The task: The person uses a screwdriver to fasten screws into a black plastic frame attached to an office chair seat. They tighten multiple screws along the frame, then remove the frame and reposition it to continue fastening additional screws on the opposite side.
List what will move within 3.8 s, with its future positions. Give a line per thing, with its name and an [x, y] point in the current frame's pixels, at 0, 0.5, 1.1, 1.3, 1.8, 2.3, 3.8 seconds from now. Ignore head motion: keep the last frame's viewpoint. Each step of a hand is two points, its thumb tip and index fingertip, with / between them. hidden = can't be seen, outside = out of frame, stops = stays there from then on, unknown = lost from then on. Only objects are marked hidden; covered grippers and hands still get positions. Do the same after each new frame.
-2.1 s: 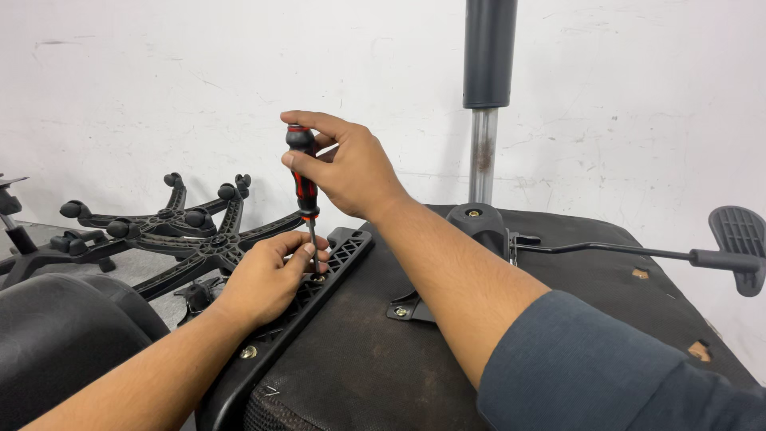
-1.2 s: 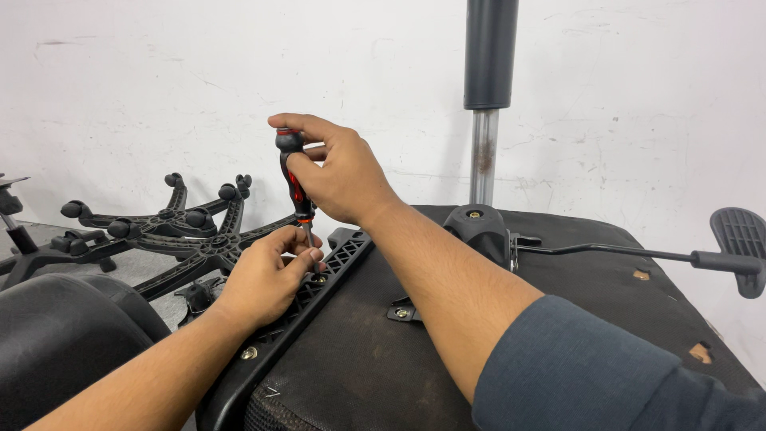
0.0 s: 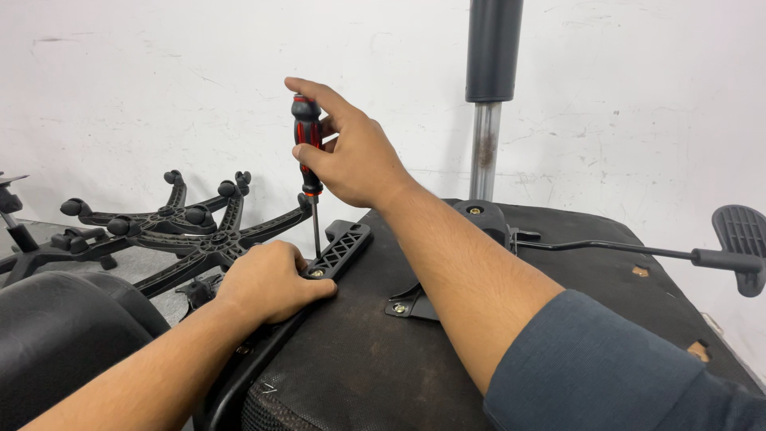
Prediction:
red and black screwdriver: [310, 170] [302, 169] [261, 205] [231, 235] [213, 271] [195, 302] [158, 328]
left hand: [325, 290]/[293, 282] [320, 279]/[298, 284] [213, 325]/[216, 339] [198, 361]/[198, 373] outside outside outside
right hand: [296, 151]/[289, 81] [286, 146]/[289, 72] [273, 167]/[311, 150] [237, 197]/[277, 170] [211, 228]/[249, 195] [182, 264]/[218, 215] [134, 316]/[151, 272]

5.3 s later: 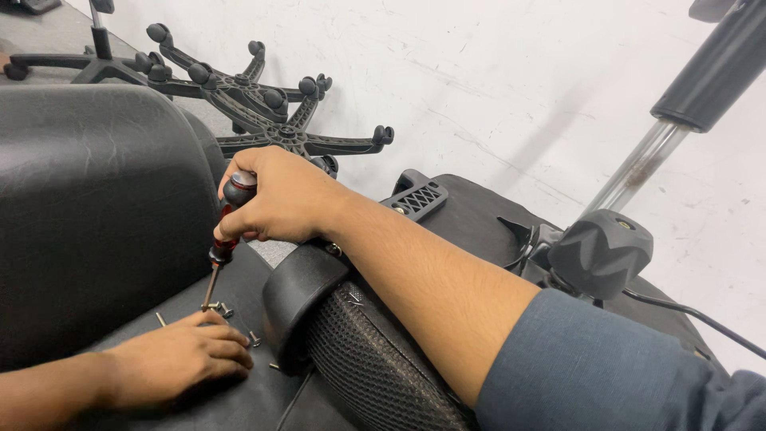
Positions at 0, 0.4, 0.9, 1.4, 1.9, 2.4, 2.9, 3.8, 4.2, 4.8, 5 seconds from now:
red and black screwdriver: [225, 237] [226, 234] [226, 230] [231, 207] [234, 208] [234, 205] [296, 136] [475, 65] [480, 97] [475, 137] [479, 139]
metal screw: hidden hidden hidden hidden hidden hidden hidden [418, 155] [401, 167] [417, 193] [413, 190]
left hand: [206, 375]/[240, 372] [224, 369]/[253, 353] [238, 342]/[265, 333] [202, 334]/[202, 307] [170, 384]/[185, 374] [215, 344]/[233, 319] [264, 268]/[260, 263] [419, 166]/[414, 170] [402, 177]/[397, 170] [421, 205]/[406, 197] [420, 201]/[405, 195]
right hand: [222, 237]/[234, 208] [223, 229]/[233, 201] [222, 231]/[236, 200] [230, 206]/[249, 177] [231, 204]/[250, 180] [231, 197]/[257, 177] [297, 114]/[317, 108] [480, 27]/[499, 29] [483, 52]/[492, 59] [480, 91]/[485, 105] [485, 93]/[491, 105]

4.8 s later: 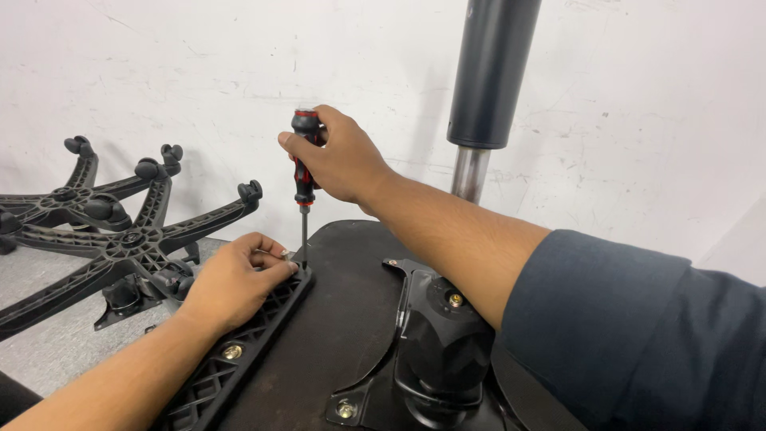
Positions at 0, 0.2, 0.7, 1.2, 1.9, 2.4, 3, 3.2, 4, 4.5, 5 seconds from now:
red and black screwdriver: [304, 182] [311, 181] [306, 183] [310, 178] [308, 171] [303, 176] [304, 175] [303, 174] [289, 177] [284, 177] [283, 183]
right hand: [280, 138]/[299, 143] [288, 136]/[306, 140] [286, 139]/[307, 145] [291, 132]/[310, 140] [291, 126]/[311, 133] [286, 130]/[306, 136] [285, 129]/[304, 128] [281, 130]/[300, 129] [261, 144]/[261, 78] [268, 149]/[265, 80] [258, 161]/[261, 103]

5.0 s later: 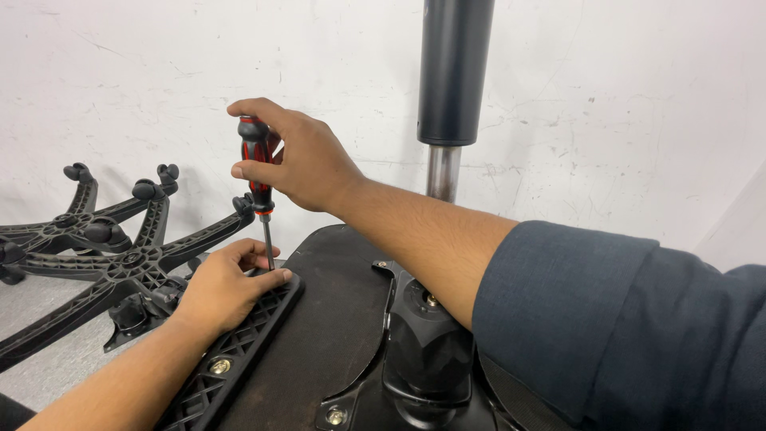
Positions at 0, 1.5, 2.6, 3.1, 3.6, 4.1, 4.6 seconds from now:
left hand: [288, 278]/[273, 263] [276, 278]/[277, 279] [285, 273]/[275, 269] [282, 269]/[278, 263] [282, 263]/[274, 254] [283, 260]/[279, 237] [282, 256]/[275, 248]
right hand: [233, 172]/[232, 114] [243, 164]/[242, 111] [234, 171]/[236, 124] [251, 161]/[231, 113] [228, 170]/[231, 118] [246, 159]/[223, 113] [224, 162]/[225, 113]

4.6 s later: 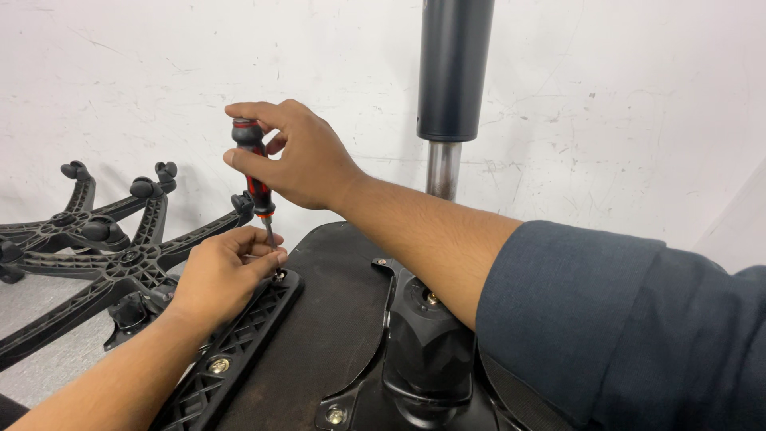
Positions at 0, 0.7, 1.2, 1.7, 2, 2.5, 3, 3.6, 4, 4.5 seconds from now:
right hand: [225, 160]/[226, 112] [229, 173]/[232, 121] [241, 159]/[223, 116] [244, 156]/[229, 109] [237, 162]/[222, 117] [231, 162]/[219, 119] [225, 176]/[229, 128] [223, 174]/[223, 126] [230, 162]/[217, 122] [217, 174]/[215, 123]

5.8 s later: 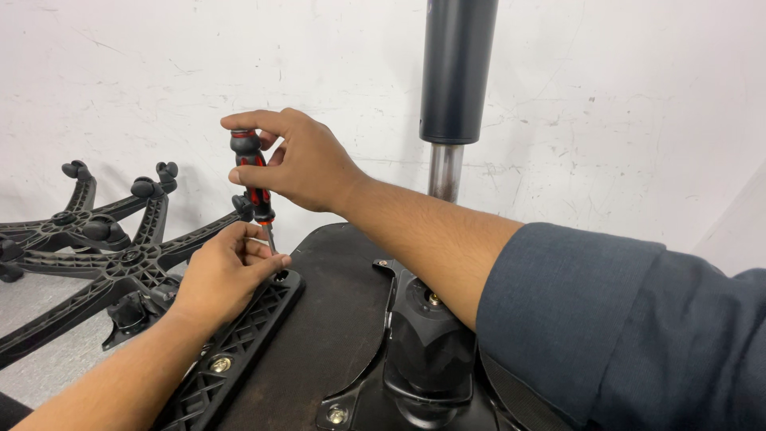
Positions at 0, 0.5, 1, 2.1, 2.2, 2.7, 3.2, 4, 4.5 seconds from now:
red and black screwdriver: [259, 200] [263, 199] [267, 198] [270, 194] [272, 195] [282, 198] stops
left hand: [287, 263]/[271, 247] [275, 262]/[284, 242] [290, 261]/[281, 251] [282, 258]/[292, 243] [285, 255]/[294, 244] [294, 254]/[288, 247] [283, 253]/[298, 245] [268, 273]/[294, 255] [296, 257]/[288, 253]
right hand: [233, 179]/[227, 128] [249, 163]/[223, 122] [236, 159]/[233, 122] [236, 159]/[242, 122] [246, 164]/[251, 124] [260, 171]/[266, 135] [266, 161]/[254, 124] [255, 166]/[261, 135] [253, 165]/[254, 119]

